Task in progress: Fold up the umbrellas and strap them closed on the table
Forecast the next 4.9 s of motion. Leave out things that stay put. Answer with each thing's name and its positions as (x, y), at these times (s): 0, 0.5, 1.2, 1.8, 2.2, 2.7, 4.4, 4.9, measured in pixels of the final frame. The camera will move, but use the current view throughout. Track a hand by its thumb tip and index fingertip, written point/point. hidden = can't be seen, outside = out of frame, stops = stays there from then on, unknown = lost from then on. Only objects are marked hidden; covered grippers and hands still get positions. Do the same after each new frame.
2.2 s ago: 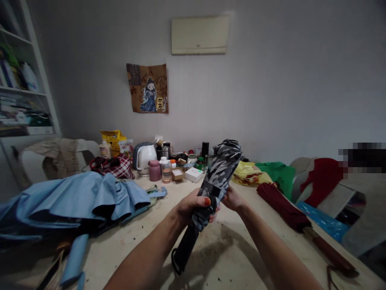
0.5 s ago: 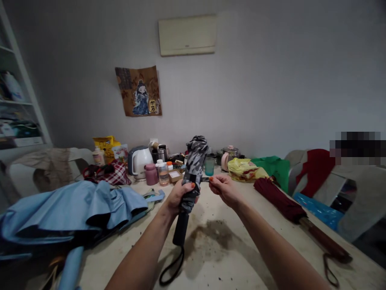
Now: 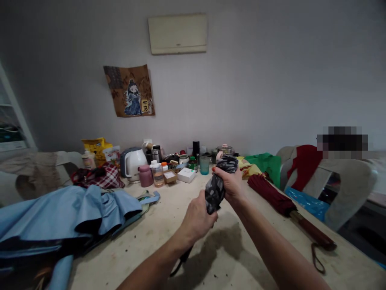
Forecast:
black and grey camouflage umbrella: (214, 193) (210, 204) (184, 188) (182, 186) (183, 188) (183, 187) hidden (261, 212)
light blue umbrella: (69, 219) (69, 219) (69, 219) (69, 219) (69, 219) (69, 219) (69, 219) (62, 226)
left hand: (218, 213)/(212, 201) (215, 221)/(218, 212) (193, 195)/(195, 193) (197, 197)/(196, 192) (198, 196)/(197, 192) (202, 192)/(197, 188) (111, 248)/(112, 245) outside/(59, 282)
right hand: (213, 167)/(221, 163) (213, 164)/(218, 161) (199, 181)/(206, 186) (198, 185)/(202, 192) (199, 186)/(204, 194) (194, 184)/(200, 191) unknown

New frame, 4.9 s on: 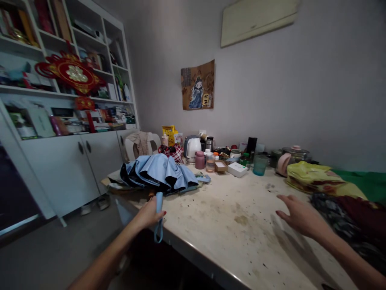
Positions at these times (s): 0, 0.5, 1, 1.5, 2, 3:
light blue umbrella: (159, 175) (163, 163) (235, 127) (259, 154) (255, 150) (310, 38)
left hand: (163, 211)/(160, 203) (168, 181)/(166, 181) (242, 174)/(235, 178) (261, 191)/(252, 193) (260, 190)/(251, 194) (320, 155)/(308, 161)
right hand: (278, 208)/(277, 197) (270, 217)/(266, 204) (267, 183)/(263, 179) (258, 171)/(257, 172) (246, 171)/(245, 175) (302, 100)/(303, 102)

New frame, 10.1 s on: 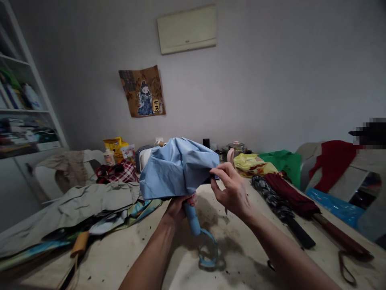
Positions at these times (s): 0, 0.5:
right hand: (215, 176)/(210, 173) (222, 171)/(217, 172)

